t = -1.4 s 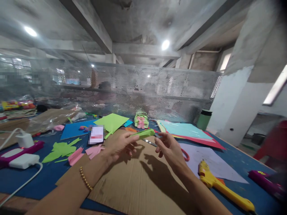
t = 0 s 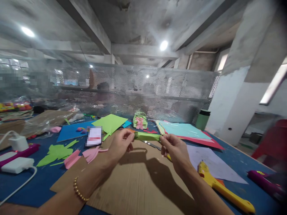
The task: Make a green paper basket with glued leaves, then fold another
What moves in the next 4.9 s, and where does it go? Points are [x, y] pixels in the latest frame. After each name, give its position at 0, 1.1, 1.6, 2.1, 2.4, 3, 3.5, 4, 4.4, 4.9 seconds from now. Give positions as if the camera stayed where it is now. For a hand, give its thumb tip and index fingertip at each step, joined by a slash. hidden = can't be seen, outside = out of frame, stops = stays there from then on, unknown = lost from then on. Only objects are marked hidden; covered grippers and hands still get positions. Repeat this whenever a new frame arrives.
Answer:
green paper basket: [147, 137] [145, 139] [145, 137] [145, 137] [145, 139] [146, 139] [144, 141] stops
left hand: [136, 132]/[133, 137] [135, 135]/[133, 137] [135, 136]/[132, 138] [134, 136]/[132, 137] [133, 137]/[132, 138] [135, 136]/[133, 136] [139, 138]/[140, 135] [140, 138]/[138, 133] [142, 140]/[141, 135] [142, 138]/[143, 136]
right hand: [159, 136]/[162, 142] [156, 138]/[159, 146] [156, 137]/[159, 145] [156, 138]/[159, 146] [155, 138]/[159, 147] [156, 138]/[160, 146] [153, 140]/[157, 147] [152, 141]/[157, 148] [149, 144]/[157, 146] [153, 146]/[158, 145]

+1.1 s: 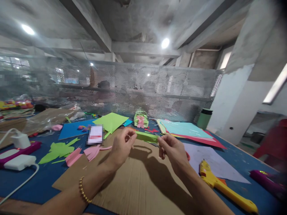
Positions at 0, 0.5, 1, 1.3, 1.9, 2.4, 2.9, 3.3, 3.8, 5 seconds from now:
green paper basket: [147, 137] [146, 136] [146, 136] [146, 137] [147, 137] [145, 140] [144, 139] [145, 140] [145, 139] [148, 147]
left hand: [136, 134]/[135, 136] [136, 134]/[134, 137] [135, 135]/[133, 136] [134, 135]/[133, 137] [136, 134]/[134, 135] [141, 136]/[141, 133] [142, 137]/[140, 132] [143, 139]/[142, 133] [143, 136]/[144, 134] [144, 143]/[147, 140]
right hand: [157, 136]/[161, 145] [158, 136]/[161, 144] [157, 137]/[160, 145] [157, 137]/[160, 146] [158, 137]/[161, 144] [154, 139]/[158, 146] [154, 140]/[158, 147] [150, 142]/[159, 145] [155, 144]/[160, 144] [157, 139]/[156, 136]

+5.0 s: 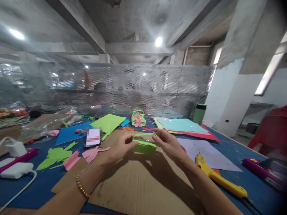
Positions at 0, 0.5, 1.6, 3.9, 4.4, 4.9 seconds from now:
green paper basket: [144, 145] [146, 152] [134, 121] [138, 135] stops
left hand: [140, 141]/[143, 138] [143, 147]/[145, 145] [131, 117]/[130, 117] [82, 150]/[89, 144] [103, 149]/[101, 147] [130, 146]/[130, 145]
right hand: [152, 137]/[152, 133] [146, 137]/[146, 141] [163, 129]/[160, 132] [147, 144]/[154, 149] [158, 133]/[158, 137] [148, 132]/[150, 129]

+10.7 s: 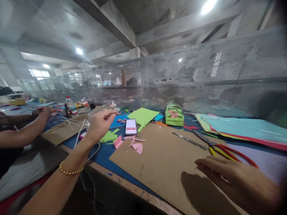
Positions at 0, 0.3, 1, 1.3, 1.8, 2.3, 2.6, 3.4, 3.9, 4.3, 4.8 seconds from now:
pink paper cutout scraps: [136, 143] [136, 143] [129, 136] [133, 142] [152, 141] [149, 145] [150, 146] [143, 137] [112, 124] [113, 129] [113, 129]
green butterfly-shaped paper cutout: [109, 137] [109, 137] [109, 137] [109, 137] [109, 137] [109, 137] [109, 137] [109, 137] [109, 137] [113, 136] [106, 130]
left hand: [115, 116]/[119, 117] [122, 128]/[125, 127] [128, 132]/[135, 127] [129, 130]/[132, 123] [141, 148]/[141, 141] [145, 145]/[149, 148] [151, 146]/[151, 139] [143, 134]/[142, 142] [115, 119]/[115, 116] [116, 137]/[114, 134] [110, 125]/[108, 126]

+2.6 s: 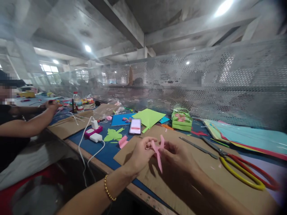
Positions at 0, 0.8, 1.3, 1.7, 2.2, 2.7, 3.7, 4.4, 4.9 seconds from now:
pink paper cutout scraps: [158, 150] [150, 140] [118, 123] [118, 128] stops
green butterfly-shaped paper cutout: [113, 134] [113, 134] [113, 134] [117, 135] [111, 128] [164, 137] [184, 176] [191, 179] [190, 177]
left hand: [158, 149]/[158, 142] [150, 136]/[148, 144] [121, 118]/[120, 115] [120, 136]/[119, 133] [115, 123]/[113, 124] [157, 142]/[160, 145] [176, 211]/[178, 186] outside/[196, 196] [174, 153]/[170, 155]
right hand: [158, 148]/[160, 151] [167, 138]/[172, 153] [163, 148]/[177, 155] [160, 150]/[173, 158] [160, 150]/[171, 158] [179, 135]/[184, 151] outside outside outside

